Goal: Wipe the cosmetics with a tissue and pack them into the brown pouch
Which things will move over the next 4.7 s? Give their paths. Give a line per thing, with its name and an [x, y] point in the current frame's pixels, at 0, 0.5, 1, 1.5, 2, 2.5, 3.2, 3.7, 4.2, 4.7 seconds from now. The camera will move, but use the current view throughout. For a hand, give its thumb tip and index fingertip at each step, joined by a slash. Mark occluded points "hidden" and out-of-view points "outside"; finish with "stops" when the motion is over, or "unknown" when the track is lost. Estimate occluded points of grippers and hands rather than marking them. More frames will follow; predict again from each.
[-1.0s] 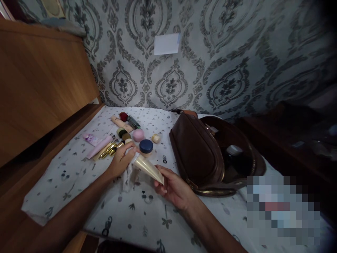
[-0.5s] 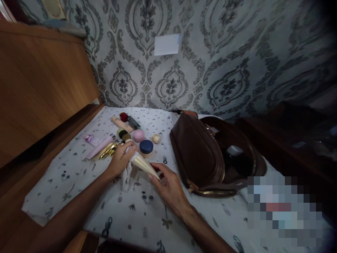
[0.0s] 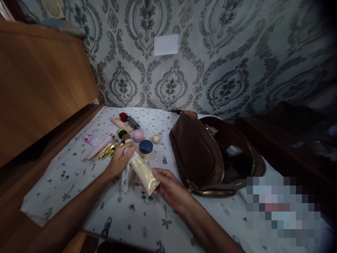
cream cosmetic tube with white cap: [144, 173] [140, 174] [145, 166] [160, 155] [152, 162] [150, 163] [148, 154] [152, 152] [155, 150] [142, 165]
white tissue: [127, 174] [130, 174] [139, 151] [147, 163] [131, 163] [155, 165] [134, 169] [141, 166] [147, 164] [133, 174]
left hand: [135, 146]/[136, 154] [134, 143]/[139, 144] [142, 151]/[145, 150] [154, 163]/[153, 158] [142, 149]/[143, 150] [150, 165]/[156, 157] [138, 145]/[137, 147] unknown
right hand: [152, 169]/[147, 175] [144, 174]/[141, 182] [145, 171]/[144, 176] [157, 161]/[155, 167] [169, 157]/[167, 156] [152, 168]/[160, 166] [156, 166]/[160, 163] [156, 165]/[158, 164] [151, 168]/[156, 167] [146, 177]/[144, 175]

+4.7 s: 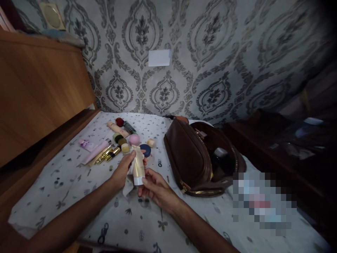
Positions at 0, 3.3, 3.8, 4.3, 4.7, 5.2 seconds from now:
cream cosmetic tube with white cap: [138, 167] [144, 173] [147, 166] [146, 154] [145, 164] [147, 176]
white tissue: [130, 177] hidden [137, 177] [137, 177] [139, 177] [139, 168]
right hand: [143, 179]/[141, 178] [146, 191]/[136, 187] [151, 178]/[136, 183] [150, 167]/[138, 186] [145, 172]/[145, 168] [143, 178]/[141, 173]

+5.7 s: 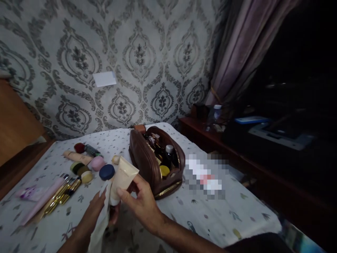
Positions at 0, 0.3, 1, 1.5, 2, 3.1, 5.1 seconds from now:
cream cosmetic tube with white cap: [122, 180] [192, 151] [185, 122] [167, 130] [167, 119] [144, 140] hidden
white tissue: [103, 218] [138, 182] [144, 166] stops
left hand: [115, 185]/[118, 205] [141, 168]/[145, 164] [138, 162]/[151, 152] [135, 164]/[149, 151] [135, 164]/[151, 151] [133, 167]/[149, 152] [140, 163]/[152, 152]
right hand: [117, 190]/[117, 178] [179, 162]/[175, 152] [188, 129]/[187, 123] [171, 130]/[166, 127] [162, 129]/[159, 124] [146, 151]/[143, 148] unknown

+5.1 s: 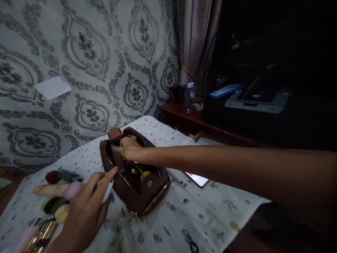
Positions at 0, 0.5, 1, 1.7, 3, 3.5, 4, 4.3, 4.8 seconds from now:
white tissue: [107, 191] [107, 192] [107, 192] [104, 227] hidden [103, 227] [103, 227] [108, 236] [77, 238]
left hand: [104, 188]/[117, 169] [104, 189]/[117, 168] [104, 191]/[115, 167] [101, 232]/[106, 215] unknown

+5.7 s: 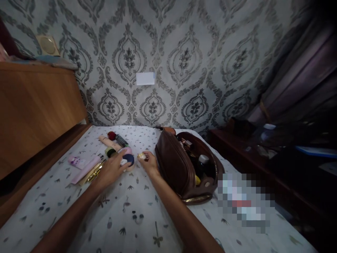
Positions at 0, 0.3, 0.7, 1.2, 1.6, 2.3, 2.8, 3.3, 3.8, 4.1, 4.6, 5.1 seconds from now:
white tissue: [124, 163] [135, 171] [140, 183] [132, 184] [129, 181] [132, 181] [137, 183] [137, 183] [129, 181] [135, 178] [130, 182] [131, 180]
small jar with yellow lid: [142, 156] [141, 170] [141, 172] [141, 176] [145, 172] [142, 173] [144, 174] [142, 176] [139, 179] [143, 174] stops
left hand: [129, 161]/[127, 152] [136, 164]/[137, 158] [140, 172]/[140, 176] [134, 174]/[137, 171] [132, 177]/[133, 169] [135, 172]/[138, 163] [136, 176]/[144, 168] [140, 176]/[143, 174] [138, 169]/[136, 175] [138, 172]/[138, 169] [139, 169]/[139, 171] [141, 171]/[141, 172]
right hand: [138, 159]/[140, 154] [138, 175]/[140, 168] [140, 189]/[136, 177] [137, 182]/[138, 171] [141, 177]/[142, 165] [140, 177]/[145, 173] [142, 179]/[142, 169] [145, 182]/[138, 168] [136, 185]/[139, 166] [139, 180]/[142, 170] [139, 183]/[141, 171] [140, 179]/[143, 172]

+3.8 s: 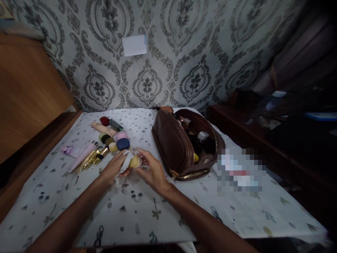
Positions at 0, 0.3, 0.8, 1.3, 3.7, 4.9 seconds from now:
white tissue: [125, 164] [131, 161] [127, 166] [127, 164] hidden [112, 151]
small jar with yellow lid: [135, 162] [140, 156] [138, 157] [137, 156] [231, 179] [123, 160]
left hand: [133, 152]/[132, 158] [133, 155]/[134, 152] [134, 153]/[136, 155] [136, 154]/[137, 155] [174, 155]/[200, 147] [115, 149]/[117, 153]
right hand: [133, 168]/[134, 150] [134, 163]/[138, 153] [135, 166]/[137, 154] [135, 162]/[139, 154] [233, 189]/[225, 164] [124, 165]/[122, 160]

